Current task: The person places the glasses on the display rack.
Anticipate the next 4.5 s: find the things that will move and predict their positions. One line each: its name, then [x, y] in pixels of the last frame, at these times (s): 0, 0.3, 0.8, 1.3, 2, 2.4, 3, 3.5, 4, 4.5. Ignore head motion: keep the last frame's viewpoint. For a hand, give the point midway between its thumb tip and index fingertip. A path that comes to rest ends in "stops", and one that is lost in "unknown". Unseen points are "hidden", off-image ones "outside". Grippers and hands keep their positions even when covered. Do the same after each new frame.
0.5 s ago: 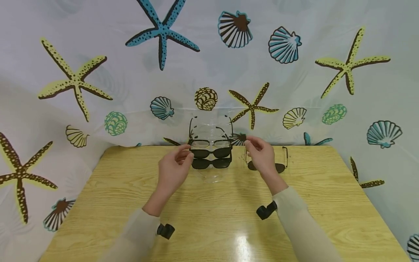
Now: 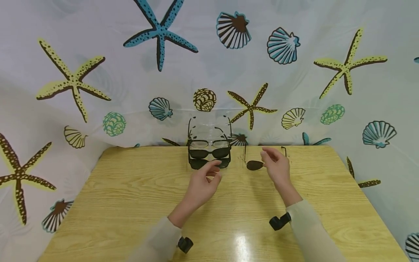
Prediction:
thin metal-framed aviator sunglasses: [265, 164] [265, 164] [265, 164] [265, 164] [265, 165] [266, 165] [268, 168] [270, 166] [273, 162] [277, 156]
left hand: [210, 164] [224, 166] [234, 163] [234, 156] [235, 154] [234, 156] [233, 160] [235, 157] [236, 152] [238, 146]
right hand: [246, 147] [257, 151] [270, 156] [270, 158] [267, 158] [266, 159] [268, 160] [271, 159] [275, 155] [278, 149]

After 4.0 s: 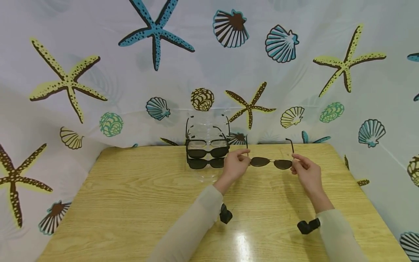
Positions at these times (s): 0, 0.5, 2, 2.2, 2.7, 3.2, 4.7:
thin metal-framed aviator sunglasses: [272, 162] [276, 156] [255, 135] [249, 133] [229, 130] [215, 130] [207, 128]
left hand: [235, 152] [237, 146] [215, 129] [209, 127] [191, 124] [177, 125] [173, 124]
right hand: [274, 154] [277, 149] [260, 128] [256, 125] [238, 122] [225, 122] [218, 121]

